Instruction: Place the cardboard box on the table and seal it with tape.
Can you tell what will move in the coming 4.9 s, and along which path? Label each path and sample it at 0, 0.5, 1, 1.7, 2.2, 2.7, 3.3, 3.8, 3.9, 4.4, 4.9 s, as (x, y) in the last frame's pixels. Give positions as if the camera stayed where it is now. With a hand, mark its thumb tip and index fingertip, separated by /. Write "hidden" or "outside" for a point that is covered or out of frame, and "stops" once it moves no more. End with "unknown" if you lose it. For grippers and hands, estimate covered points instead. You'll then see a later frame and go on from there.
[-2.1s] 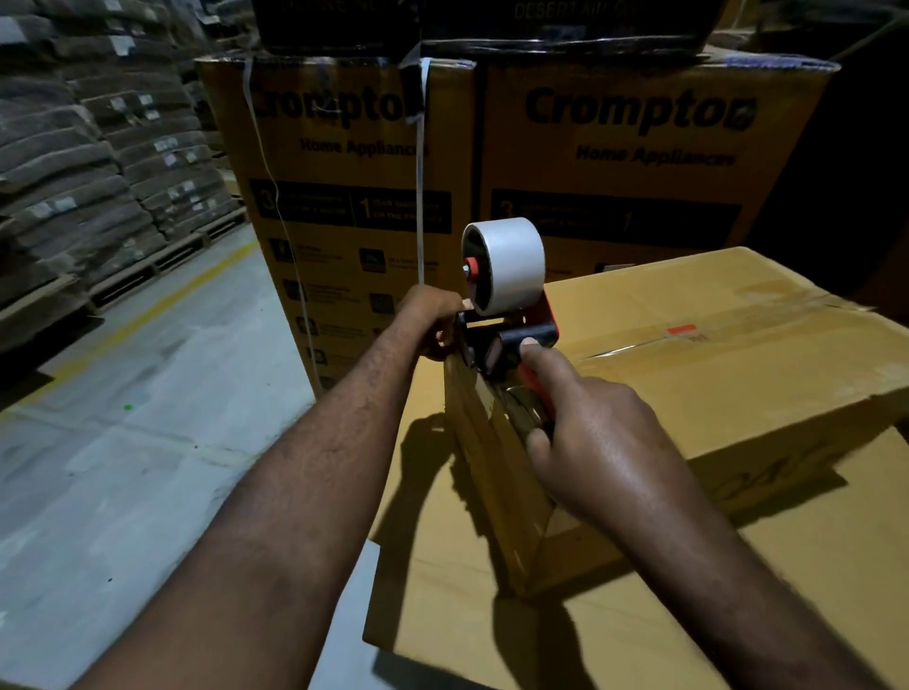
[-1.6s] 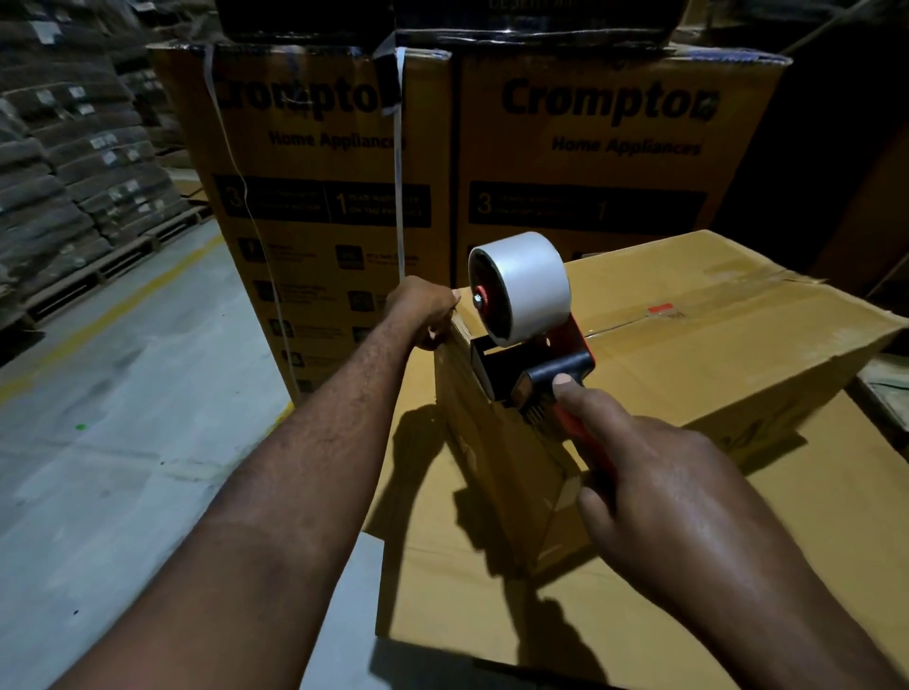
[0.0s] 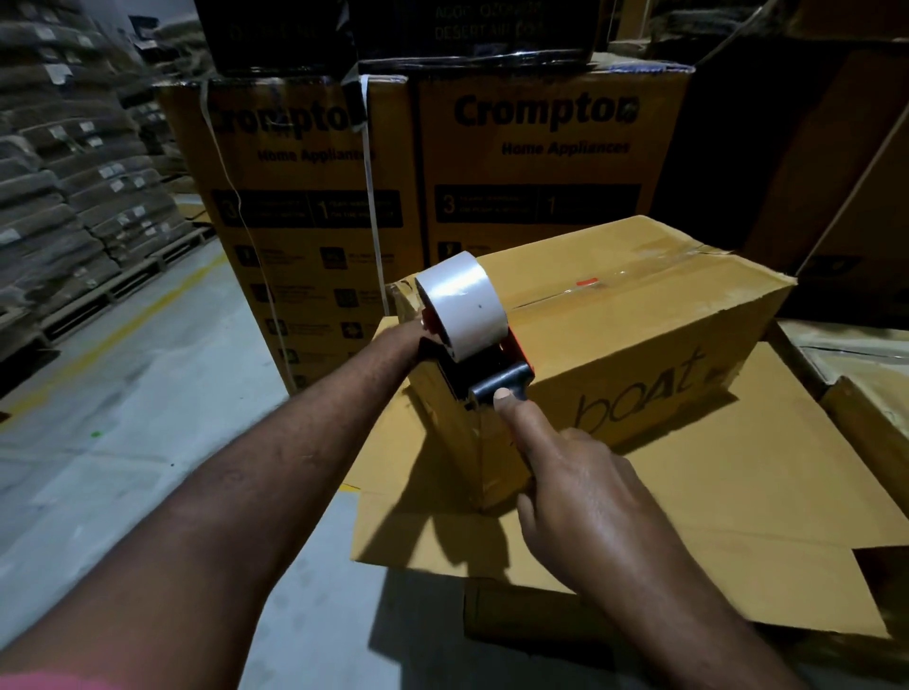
red and black tape dispenser with tape roll: (480, 359) (513, 407) (547, 459) (546, 454) (540, 455) (535, 457) (551, 452) (557, 281) (531, 264) (434, 252) (448, 252)
brown boAt cardboard box: (596, 349) (596, 349) (596, 349) (596, 349) (596, 349) (596, 349) (596, 349) (589, 349) (602, 350) (598, 362) (603, 368)

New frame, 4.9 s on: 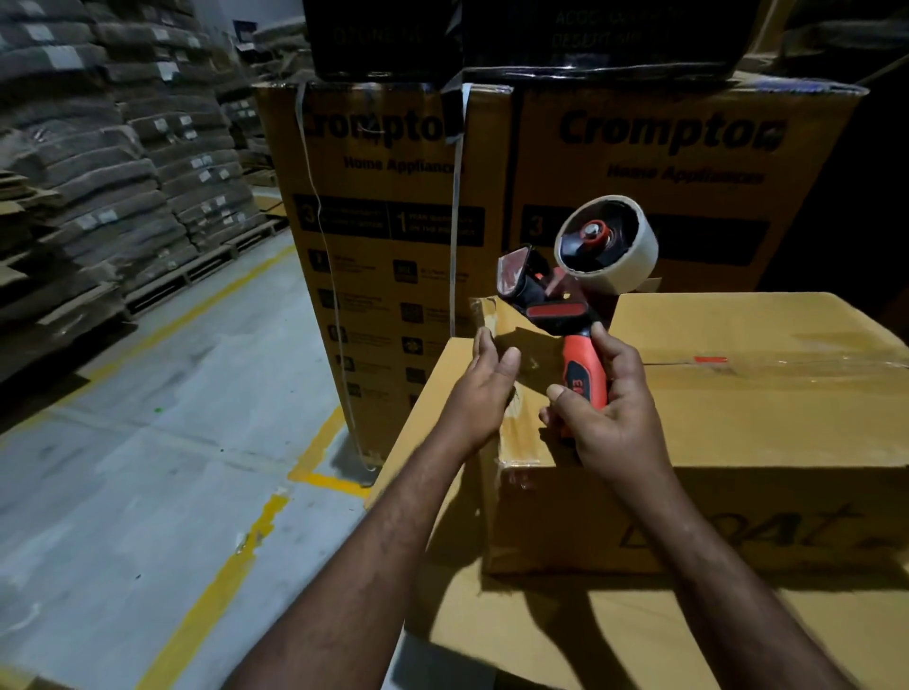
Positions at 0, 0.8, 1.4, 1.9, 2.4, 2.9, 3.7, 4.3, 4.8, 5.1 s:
red and black tape dispenser with tape roll: (571, 303) (558, 298) (564, 303) (565, 303) (545, 303) (745, 337) outside outside outside outside
left hand: (518, 347)/(484, 325) (485, 294)/(494, 322) (481, 299)/(482, 289) (489, 361)/(512, 363) (496, 420)/(476, 384) (524, 357)/(511, 331) outside outside outside (827, 241)/(813, 250)
right hand: (550, 391)/(589, 323) (541, 388)/(576, 323) (546, 390)/(579, 327) (543, 391)/(578, 329) (532, 395)/(560, 327) (715, 443)/(764, 364) outside outside outside outside

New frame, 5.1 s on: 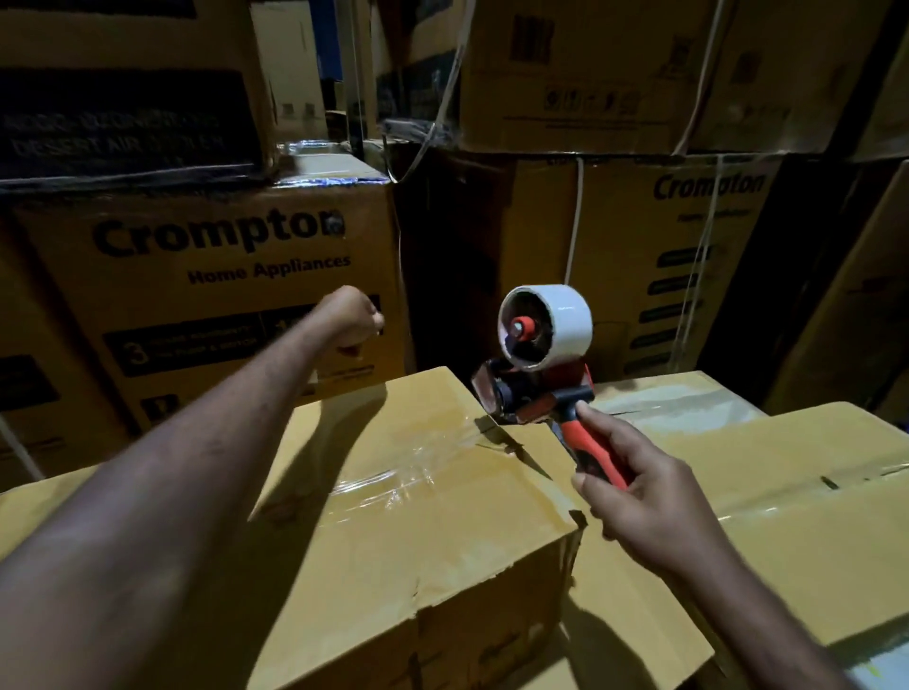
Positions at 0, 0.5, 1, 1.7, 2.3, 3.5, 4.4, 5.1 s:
red and black tape dispenser with tape roll: (547, 384) (546, 349) (543, 339) (503, 351) (487, 355) (492, 358) (528, 383) (569, 429)
left hand: (381, 320)/(378, 328) (448, 299)/(496, 368) (481, 373)/(491, 372) (443, 370)/(457, 370) (434, 342)/(443, 338) (444, 362)/(438, 381) (474, 382)/(480, 369) (488, 381)/(485, 377)
right hand: (576, 476)/(580, 400) (559, 449)/(572, 373) (555, 445)/(573, 364) (523, 448)/(532, 368) (513, 430)/(516, 361) (522, 423)/(515, 358) (564, 456)/(549, 378) (628, 520)/(604, 426)

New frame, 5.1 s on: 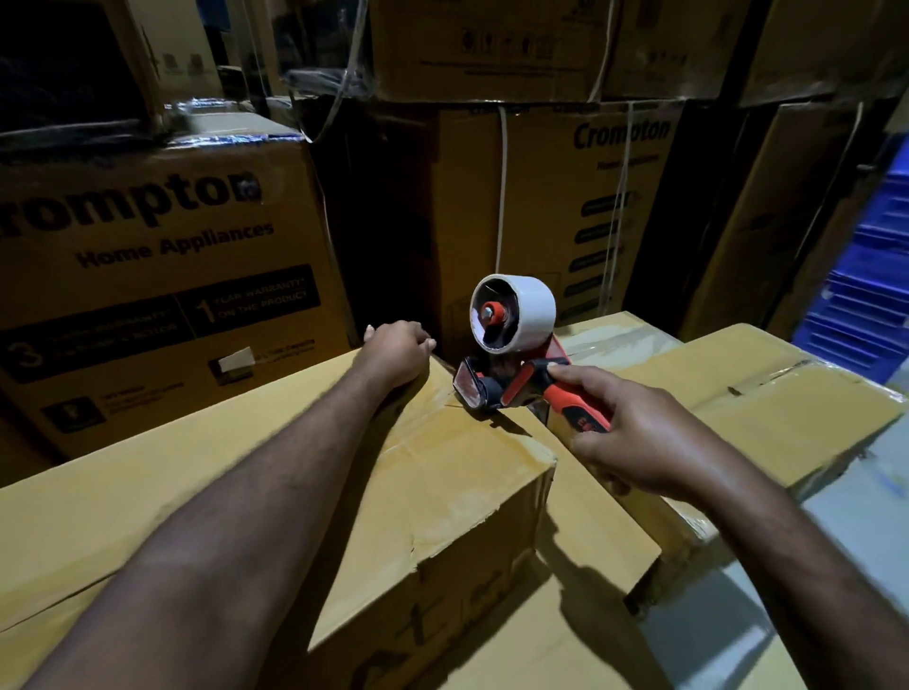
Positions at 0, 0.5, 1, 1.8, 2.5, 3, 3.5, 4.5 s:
red and black tape dispenser with tape roll: (517, 367) (543, 370) (616, 410) (666, 453) (708, 504) (664, 503) (633, 504) (635, 520)
left hand: (435, 337)/(431, 335) (455, 364)/(452, 373) (474, 366)/(466, 372) (507, 396)/(502, 393) (555, 421)/(545, 425) (541, 444)/(528, 415) (525, 440)/(515, 415) (519, 441)/(500, 448)
right hand: (576, 440)/(548, 360) (580, 443)/(559, 359) (670, 494)/(634, 404) (711, 555)/(686, 451) (743, 625)/(725, 516) (692, 613)/(698, 514) (660, 621)/(656, 530) (659, 604)/(638, 512)

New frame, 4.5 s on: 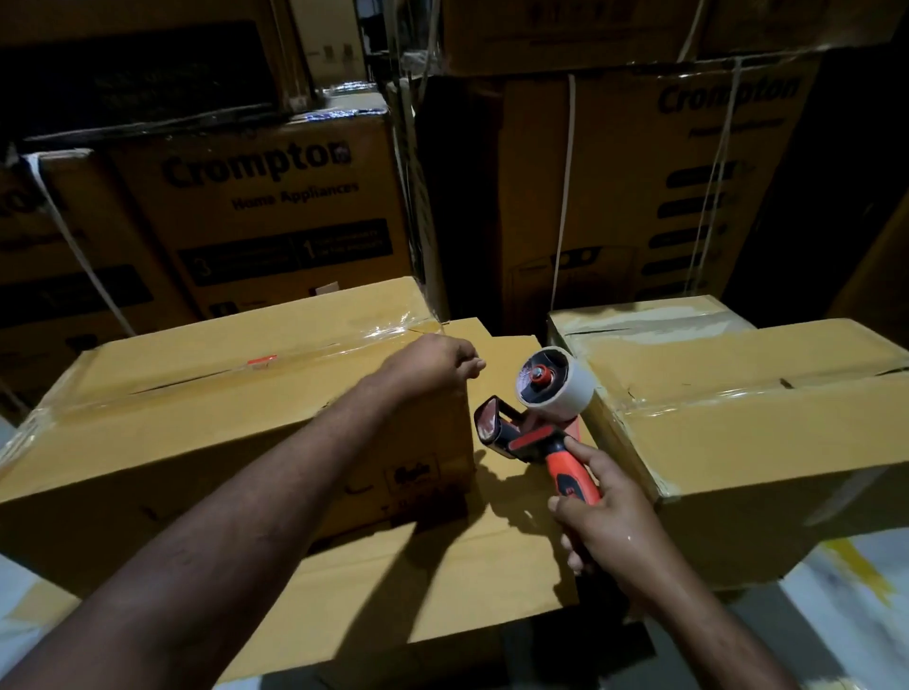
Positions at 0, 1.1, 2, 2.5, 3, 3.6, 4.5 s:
red and black tape dispenser with tape roll: (547, 430) (388, 404) stops
left hand: (483, 361)/(474, 368) (335, 337)/(355, 330) (352, 380)/(376, 369) (351, 283)/(362, 285) (354, 291)/(366, 292) (369, 291)/(385, 288) (374, 297)/(386, 292)
right hand: (552, 499)/(561, 431) (406, 384)/(417, 359) (344, 436)/(376, 370) (332, 365)/(367, 358) (359, 326)/(375, 324) (364, 298)/(362, 315) (378, 322)/(386, 338)

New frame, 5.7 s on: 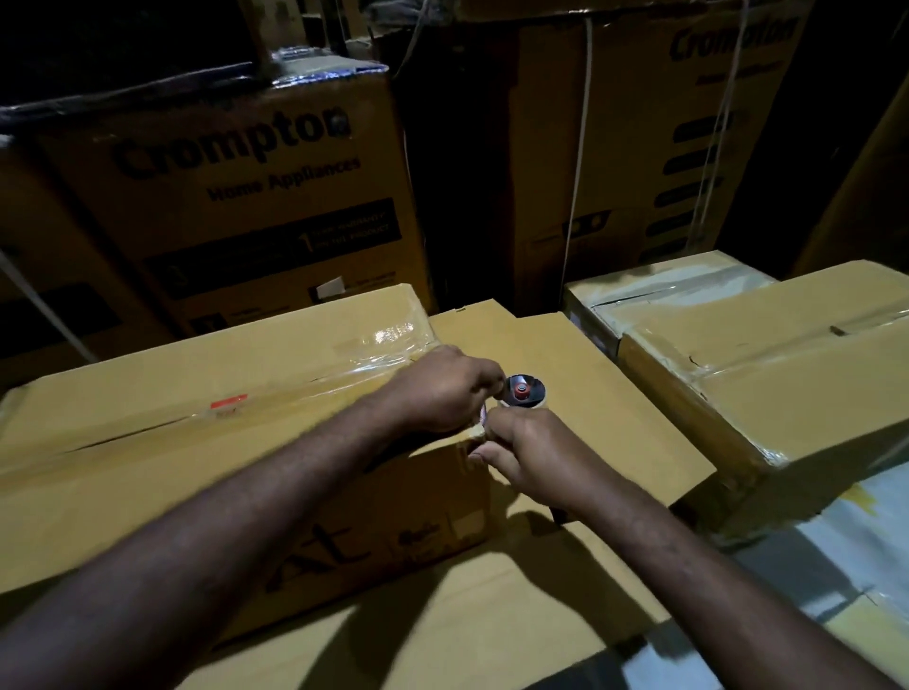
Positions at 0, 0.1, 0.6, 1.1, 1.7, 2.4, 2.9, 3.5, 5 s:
left hand: (492, 381)/(498, 388) (489, 381)/(495, 388) (464, 401)/(468, 374) (54, 574)/(70, 540) outside outside outside outside outside
right hand: (471, 452)/(495, 453) (476, 451)/(500, 454) (489, 448)/(496, 440) (268, 566)/(267, 488) outside outside (1, 403)/(9, 397) outside (415, 352)/(419, 339)

